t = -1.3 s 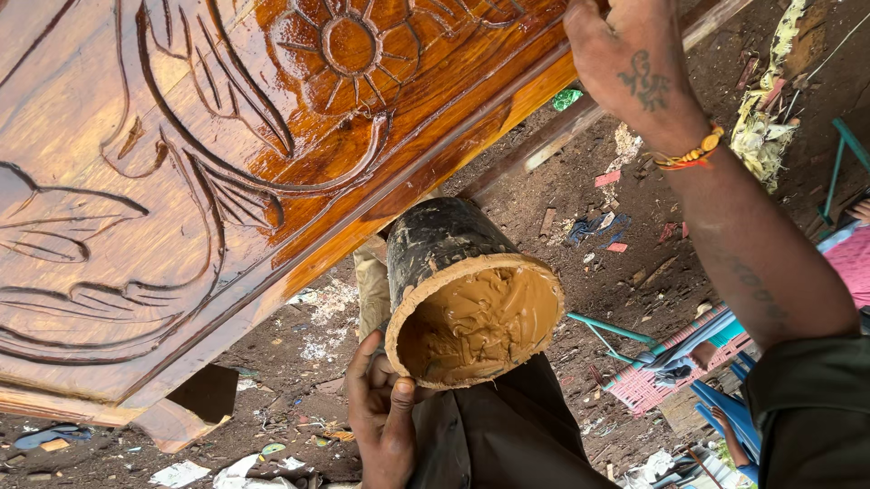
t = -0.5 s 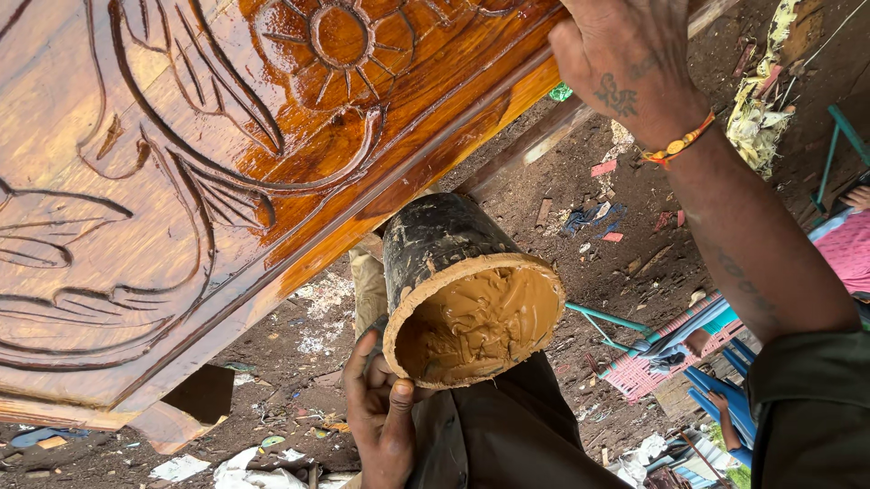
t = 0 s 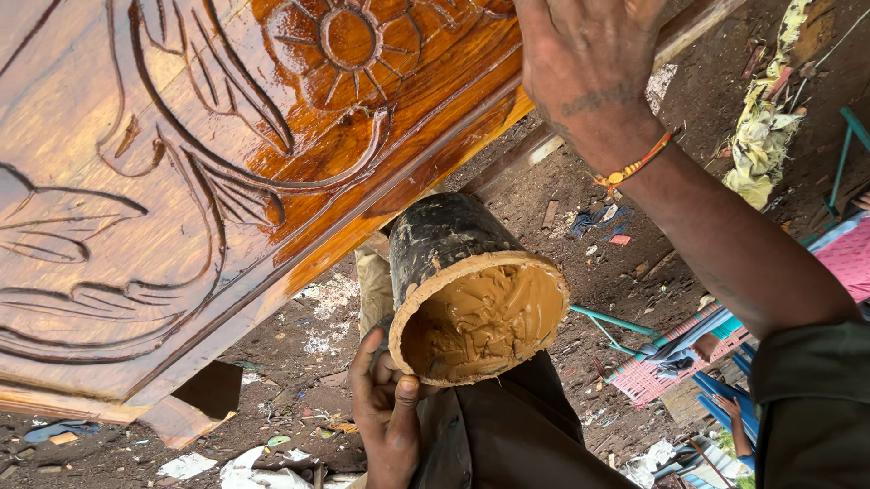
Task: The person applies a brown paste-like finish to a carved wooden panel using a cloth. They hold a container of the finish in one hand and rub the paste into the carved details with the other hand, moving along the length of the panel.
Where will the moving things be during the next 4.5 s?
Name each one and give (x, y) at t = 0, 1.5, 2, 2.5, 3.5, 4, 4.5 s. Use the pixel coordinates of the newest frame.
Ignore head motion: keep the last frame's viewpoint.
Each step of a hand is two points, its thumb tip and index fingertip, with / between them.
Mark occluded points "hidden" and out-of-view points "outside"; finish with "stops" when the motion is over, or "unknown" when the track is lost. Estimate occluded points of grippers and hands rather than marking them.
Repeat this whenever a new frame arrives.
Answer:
right hand: (575, 9)/outside (606, 34)/(577, 7) (560, 19)/(546, 11) (602, 22)/(592, 19) (576, 23)/(586, 40) (541, 76)/(561, 24) unknown

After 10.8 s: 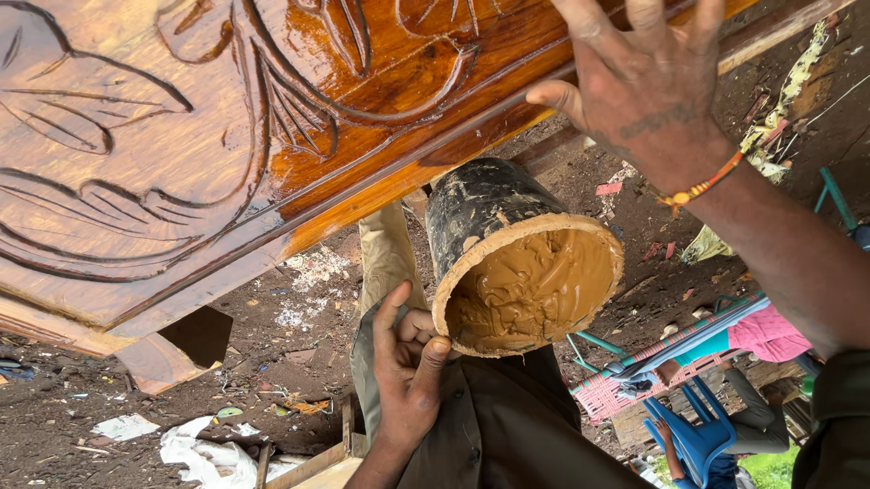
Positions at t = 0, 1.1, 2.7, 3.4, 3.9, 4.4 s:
right hand: (540, 95)/(601, 4) (548, 61)/outside unknown

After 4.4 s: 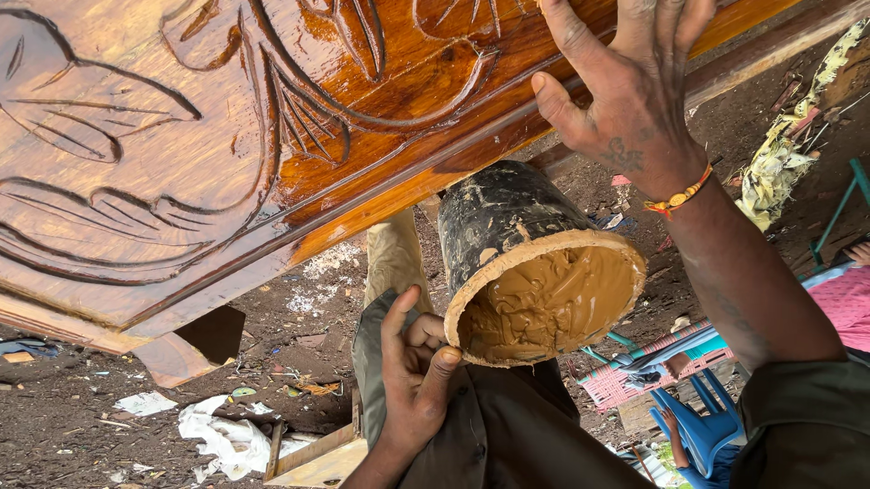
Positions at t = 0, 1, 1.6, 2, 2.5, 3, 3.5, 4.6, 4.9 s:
black tub of brown paste: (537, 268) (541, 260) (543, 254) (543, 252) (543, 251) (542, 250) (541, 250) (541, 241) (545, 242)
left hand: (453, 348)/(413, 290) (460, 340)/(407, 287) (462, 332)/(399, 288) (464, 327)/(397, 287) (467, 327)/(400, 286) (464, 325)/(394, 287) (464, 321)/(393, 284) (459, 276)/(388, 260) (467, 270)/(392, 256)
right hand: (554, 88)/(549, 5) (585, 47)/outside (604, 45)/outside (631, 1)/outside (641, 20)/outside (619, 23)/outside (623, 25)/outside (668, 301)/(624, 240) (599, 315)/(574, 239)

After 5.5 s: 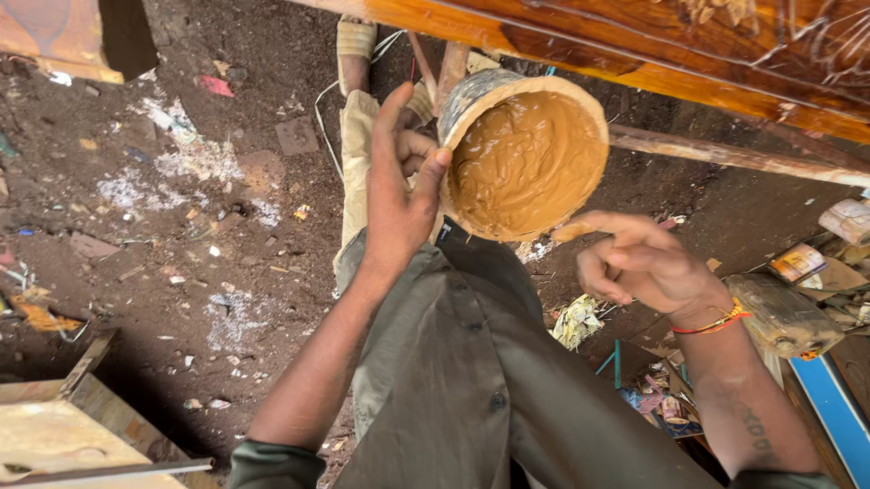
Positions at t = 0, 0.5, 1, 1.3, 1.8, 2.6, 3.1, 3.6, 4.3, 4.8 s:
right hand: (613, 250)/(563, 224) (622, 22)/outside (609, 21)/outside (620, 33)/outside (605, 16)/outside (626, 29)/outside (636, 20)/outside (574, 41)/outside (575, 24)/outside (605, 15)/outside

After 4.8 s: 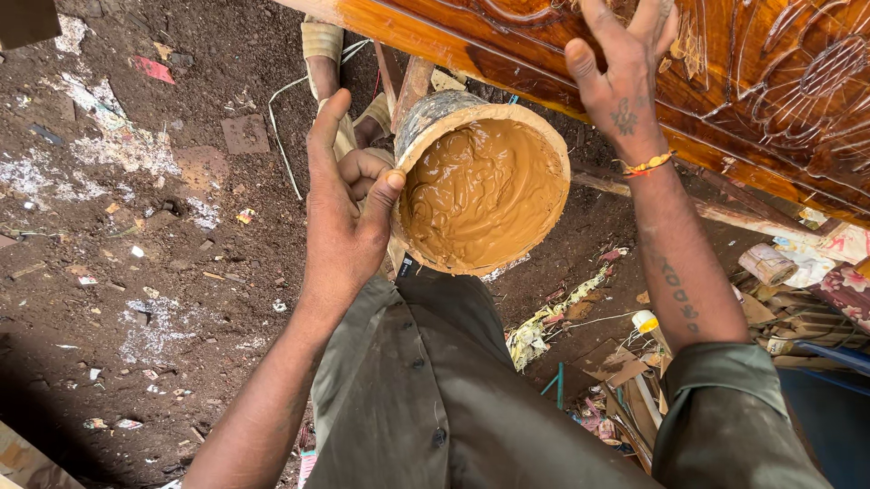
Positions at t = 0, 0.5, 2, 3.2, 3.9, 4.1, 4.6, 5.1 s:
left hand: (402, 170)/(339, 94) (398, 175)/(339, 99) (402, 196)/(371, 114) (414, 197)/(391, 107) stops
right hand: (572, 53)/outside (574, 53)/outside (544, 51)/(550, 8) (573, 50)/(561, 3) (581, 49)/(580, 6) (577, 60)/(573, 17) (510, 33)/outside outside

